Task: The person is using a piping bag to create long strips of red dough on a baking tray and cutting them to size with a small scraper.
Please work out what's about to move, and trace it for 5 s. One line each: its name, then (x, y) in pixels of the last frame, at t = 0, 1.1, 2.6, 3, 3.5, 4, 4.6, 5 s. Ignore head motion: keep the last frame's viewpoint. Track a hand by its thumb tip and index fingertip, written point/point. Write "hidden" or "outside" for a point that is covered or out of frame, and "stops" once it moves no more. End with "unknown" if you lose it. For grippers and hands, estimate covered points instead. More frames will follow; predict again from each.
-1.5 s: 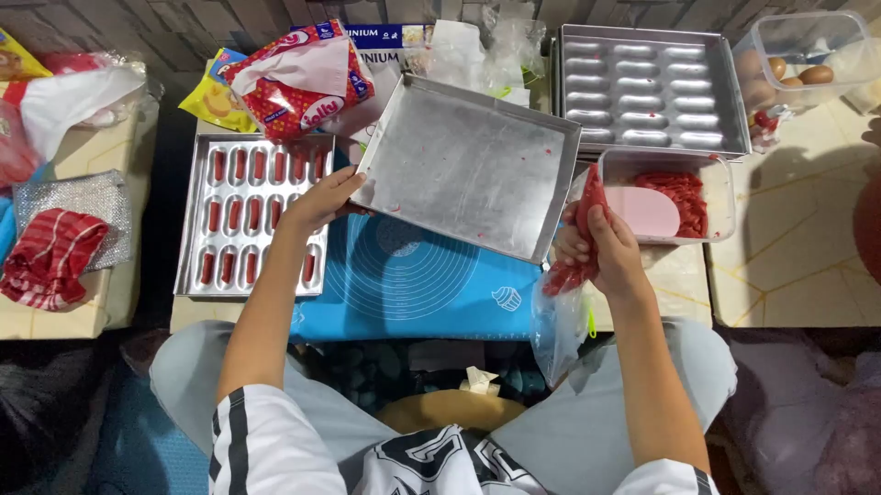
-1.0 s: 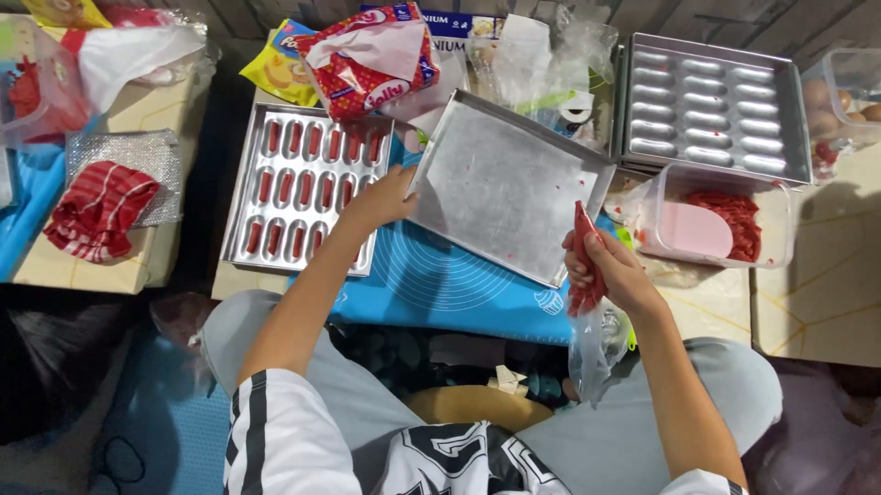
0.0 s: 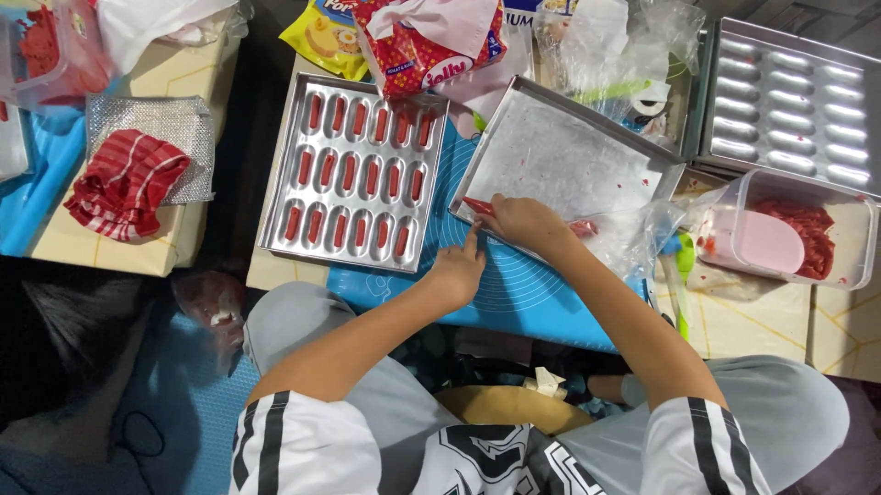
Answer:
left hand: (461, 278)/(480, 252) (453, 269)/(481, 237) (447, 265)/(480, 235) stops
right hand: (483, 211)/(502, 213) (478, 216)/(499, 211) (486, 216)/(501, 215) (491, 219)/(502, 215) (495, 220)/(504, 218) (498, 221)/(504, 223) (501, 225)/(505, 224) (506, 228)/(506, 222)

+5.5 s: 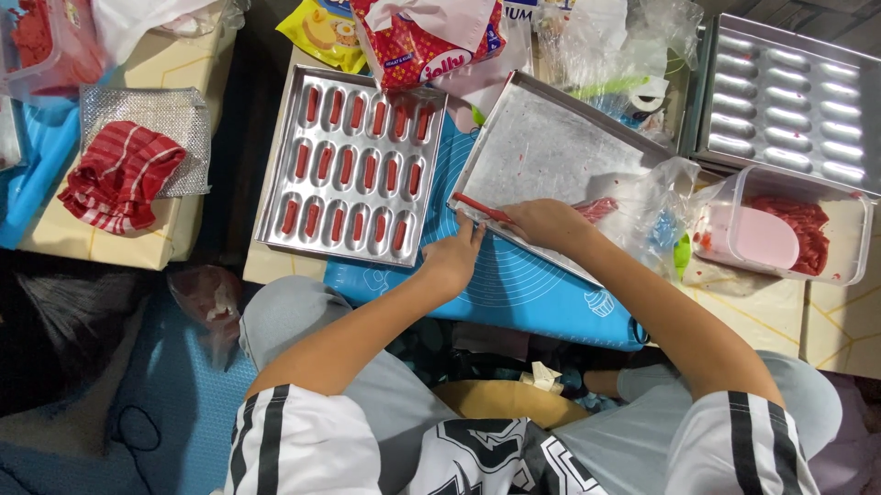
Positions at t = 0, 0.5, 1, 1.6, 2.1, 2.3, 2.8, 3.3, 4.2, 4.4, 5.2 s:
clear piping bag of red dough: (577, 214) (581, 215) (594, 213) (581, 187) (564, 186) stops
right hand: (509, 225)/(508, 221) (512, 226)/(510, 224) (515, 228)/(526, 229) (496, 168)/(519, 172) (478, 177)/(503, 178) (476, 178)/(502, 175) (475, 180)/(498, 178) (475, 181)/(498, 179) (480, 186)/(501, 182) stops

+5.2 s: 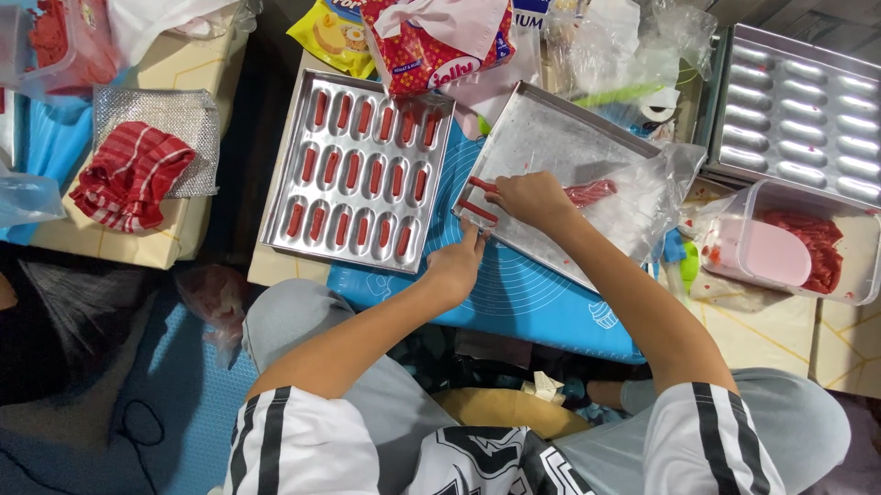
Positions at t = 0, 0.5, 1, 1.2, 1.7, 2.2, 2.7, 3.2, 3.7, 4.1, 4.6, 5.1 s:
clear piping bag of red dough: (571, 194) (574, 194) (577, 194) (579, 195) (584, 195) (587, 196) (591, 197) (592, 199) (620, 211) (628, 219) (628, 227) (620, 240)
left hand: (445, 267)/(478, 235) (444, 265)/(480, 233) (445, 266)/(481, 230) (447, 266)/(482, 230) (447, 267)/(482, 230) (447, 267)/(482, 230) (445, 267)/(481, 230) (446, 267)/(480, 232) (445, 269)/(481, 233) (448, 267)/(489, 226) (447, 273)/(489, 234) (472, 291)/(469, 252)
right hand: (489, 196)/(511, 194) (491, 197)/(513, 195) (497, 199)/(515, 198) (499, 199)/(516, 200) (500, 201)/(517, 200) (505, 202)/(517, 199) (509, 205)/(520, 204) (512, 204)/(524, 211) (544, 222)/(554, 208) (575, 227)/(595, 199) (574, 236)/(595, 207) (576, 252)/(606, 221)

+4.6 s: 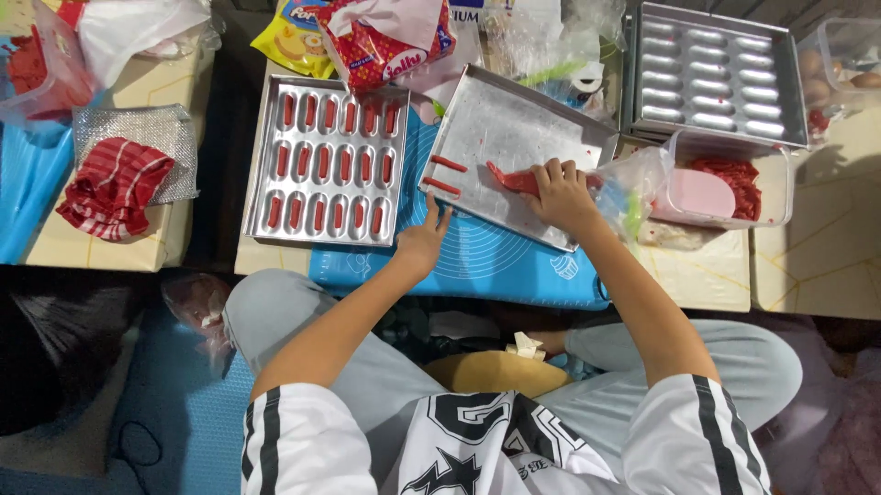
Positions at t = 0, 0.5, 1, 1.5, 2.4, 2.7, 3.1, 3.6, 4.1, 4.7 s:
clear piping bag of red dough: (567, 182) (561, 193) (557, 189) (568, 187) (555, 191) (549, 181) (549, 185) stops
left hand: (413, 248)/(447, 208) (439, 262)/(432, 227) (458, 252)/(445, 221) stops
right hand: (522, 197)/(536, 169) (525, 211)/(547, 180) (529, 198)/(549, 179) (544, 187)/(548, 176) (538, 181)/(541, 182) (535, 178)/(534, 179) (533, 186)/(535, 187) (532, 186)/(536, 190) (537, 180)/(533, 178) (541, 179)/(539, 163)

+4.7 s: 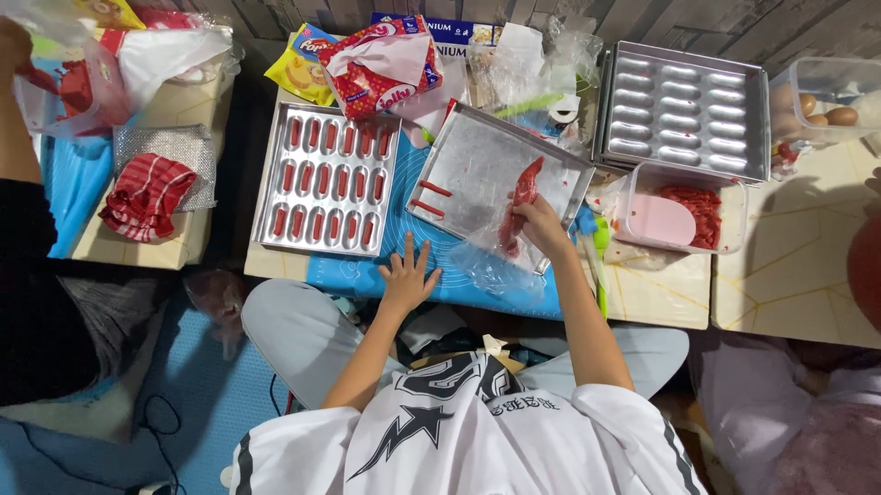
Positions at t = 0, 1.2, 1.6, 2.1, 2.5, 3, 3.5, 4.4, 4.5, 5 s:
clear piping bag of red dough: (516, 216) (516, 217) (516, 219) (514, 216) (520, 207) (505, 191) stops
right hand: (510, 208)/(510, 193) (513, 172)/(505, 185) (508, 173)/(504, 193) (499, 166)/(496, 186) (484, 175)/(492, 182) (446, 165)/(468, 168) (438, 172)/(462, 174) stops

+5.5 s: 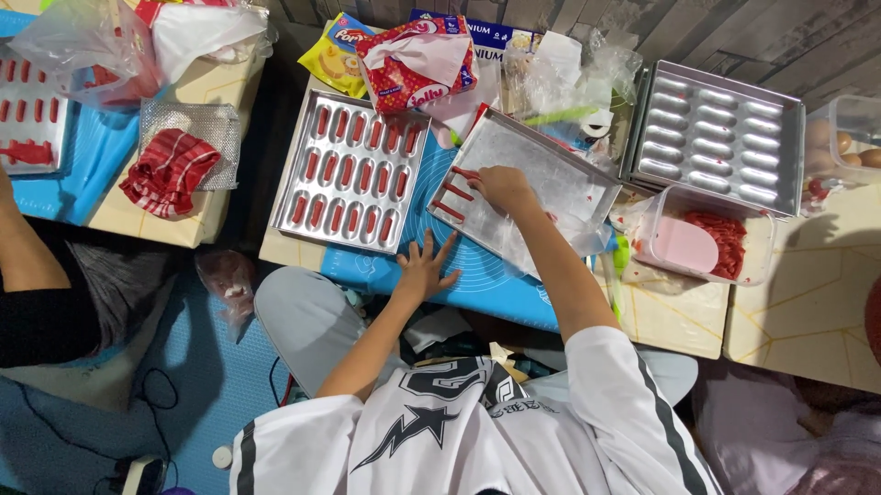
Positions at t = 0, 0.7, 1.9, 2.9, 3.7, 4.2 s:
clear piping bag of red dough: (531, 205) (533, 206) (542, 208) (551, 213) (551, 204) (524, 186)
right hand: (471, 178)/(486, 182) (475, 181)/(488, 184) (481, 184)/(494, 188) (489, 187)/(504, 197) (511, 174)/(523, 177) (468, 160)/(492, 162)

